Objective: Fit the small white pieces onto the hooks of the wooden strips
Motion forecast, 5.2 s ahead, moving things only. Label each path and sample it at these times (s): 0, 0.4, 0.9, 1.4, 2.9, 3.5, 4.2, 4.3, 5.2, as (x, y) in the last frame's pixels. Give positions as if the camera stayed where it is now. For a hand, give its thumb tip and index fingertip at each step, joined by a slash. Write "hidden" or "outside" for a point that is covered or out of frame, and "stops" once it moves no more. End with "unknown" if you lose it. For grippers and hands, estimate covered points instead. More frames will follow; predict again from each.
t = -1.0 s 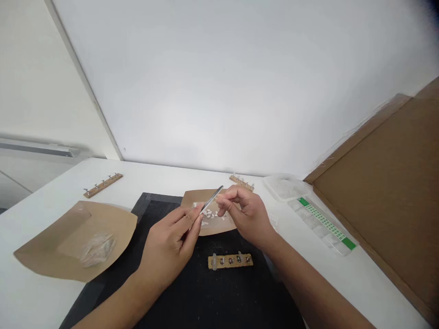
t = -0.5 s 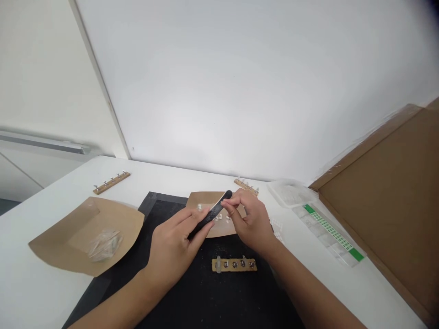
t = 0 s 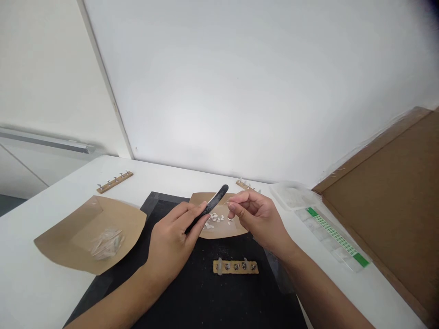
black nail file: (207, 209) (211, 213) (213, 215) (212, 214) (177, 201) (175, 214) (172, 232) stops
clear artificial nail tip: (227, 203) (226, 206) (220, 213) (215, 214) (235, 225) (245, 249) (242, 263) (241, 264) (219, 229)
left hand: (205, 215)/(209, 203) (207, 219)/(213, 205) (207, 222)/(217, 213) (207, 221)/(217, 211) (172, 204)/(175, 200) (212, 226)/(212, 230) (239, 263)/(238, 268) (241, 268)/(238, 274) (213, 230)/(220, 233)
right hand: (229, 203)/(233, 206) (228, 206)/(230, 207) (228, 210)/(226, 224) (223, 209)/(226, 223) (237, 223)/(243, 224) (249, 253)/(255, 263) (238, 271)/(246, 272) (237, 271)/(249, 273) (233, 273)/(237, 256)

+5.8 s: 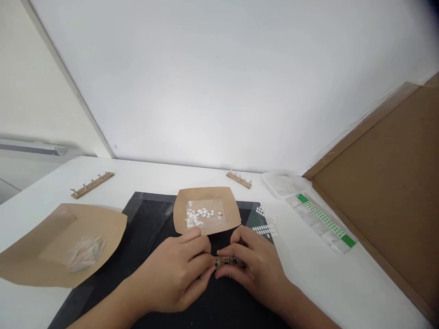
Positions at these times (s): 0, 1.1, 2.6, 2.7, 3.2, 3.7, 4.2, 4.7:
wooden strip with five metal holders: (225, 262) (226, 261) (226, 261) (227, 262) (227, 261) (220, 261) (217, 262) (216, 262)
left hand: (209, 267)/(213, 271) (209, 276)/(216, 276) (220, 274)/(221, 271) (221, 269)/(220, 270) (219, 270)/(218, 274) (207, 249)/(206, 258) stops
right hand: (215, 270)/(222, 253) (215, 266)/(222, 256) (232, 256)/(234, 246) (232, 257)/(233, 247) (225, 266)/(223, 253) (219, 273)/(221, 264) (219, 263)/(228, 273) (218, 262)/(226, 274)

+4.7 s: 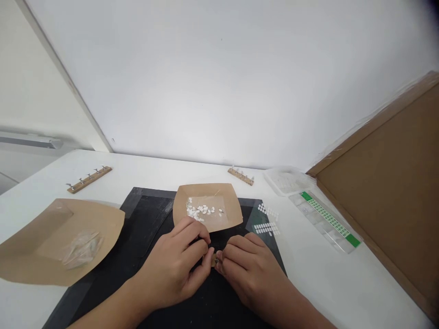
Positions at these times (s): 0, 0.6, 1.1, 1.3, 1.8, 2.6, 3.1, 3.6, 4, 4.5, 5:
wooden strip with five metal holders: (217, 260) (218, 258) (220, 254) (221, 254) (227, 257) stops
left hand: (208, 249)/(207, 260) (215, 266)/(212, 264) (213, 268)/(214, 262) (214, 269)/(215, 260) (210, 255)/(214, 252) (210, 251)/(211, 253) (210, 252)/(210, 255) (211, 252)/(210, 254) (216, 257)/(211, 254) (202, 239)/(218, 227) (198, 218)/(197, 207)
right hand: (218, 261)/(227, 274) (221, 262)/(225, 269) (222, 264)/(226, 272) (223, 267)/(229, 264) (246, 265)/(238, 251) (242, 263)/(237, 258) (239, 269)/(243, 259) (240, 254)/(240, 248) (254, 236)/(238, 232) (242, 223)/(223, 213) (89, 248)/(85, 247)

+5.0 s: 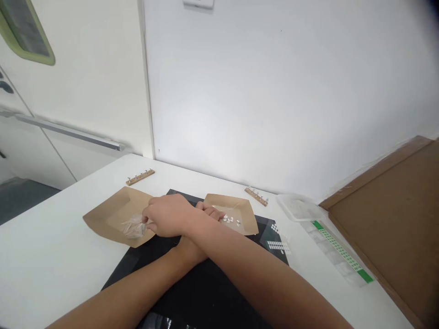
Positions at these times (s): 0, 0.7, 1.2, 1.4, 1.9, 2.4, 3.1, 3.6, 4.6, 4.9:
clear artificial nail tip: hidden hidden hidden hidden (244, 227) (251, 238) (227, 254) (212, 261) stops
clear artificial nail tip: hidden hidden (178, 190) (196, 201) (242, 229) (247, 242) (252, 228) (246, 233) (244, 253) (243, 244)
left hand: (223, 222)/(223, 213) (211, 215)/(215, 215) (219, 213)/(216, 201) (212, 207)/(216, 203) (233, 230)/(239, 228) (237, 240)/(243, 241) (213, 250)/(224, 255) (221, 255)/(211, 255) (241, 250)/(247, 252) (241, 245)/(243, 245)
right hand: (150, 225)/(146, 224) (138, 228)/(144, 227) (182, 191)/(178, 192) (215, 195)/(211, 193) (243, 234)/(243, 233) (250, 245)/(251, 246) (254, 229)/(251, 229) (254, 227)/(256, 236) (242, 264)/(245, 249) (242, 247)/(242, 245)

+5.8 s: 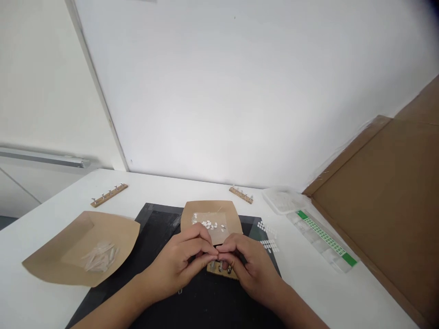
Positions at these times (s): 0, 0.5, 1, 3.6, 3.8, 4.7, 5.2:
right hand: (222, 252)/(219, 256) (221, 250)/(220, 254) (221, 251)/(219, 255) (80, 172)/(23, 175) (110, 185)/(97, 185) (178, 177)/(164, 177) (71, 138)/outside

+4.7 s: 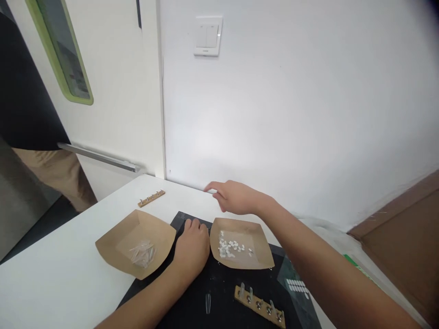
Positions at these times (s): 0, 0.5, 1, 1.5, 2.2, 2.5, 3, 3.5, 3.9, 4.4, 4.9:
black nail file: hidden hidden hidden hidden (203, 230) (222, 230) (241, 256) (237, 254) stops
clear artificial nail tip: hidden hidden hidden hidden (262, 256) (256, 257) (255, 251) (248, 251) (246, 253) (246, 252) (249, 246)
left hand: (203, 233)/(205, 239) (195, 233)/(205, 229) (201, 235)/(206, 238) (205, 239)/(202, 242) (200, 232)/(200, 235) (221, 233)/(223, 229) (242, 258)/(249, 257) (240, 254)/(242, 273) (239, 255)/(241, 270) (238, 255)/(239, 275) (238, 255)/(241, 270)
right hand: (216, 194)/(203, 192) (150, 155)/(111, 137) (166, 196)/(167, 190) (191, 194)/(187, 188) (269, 255)/(277, 270) (261, 258)/(265, 268) (259, 252)/(259, 261) (251, 252)/(253, 265) stops

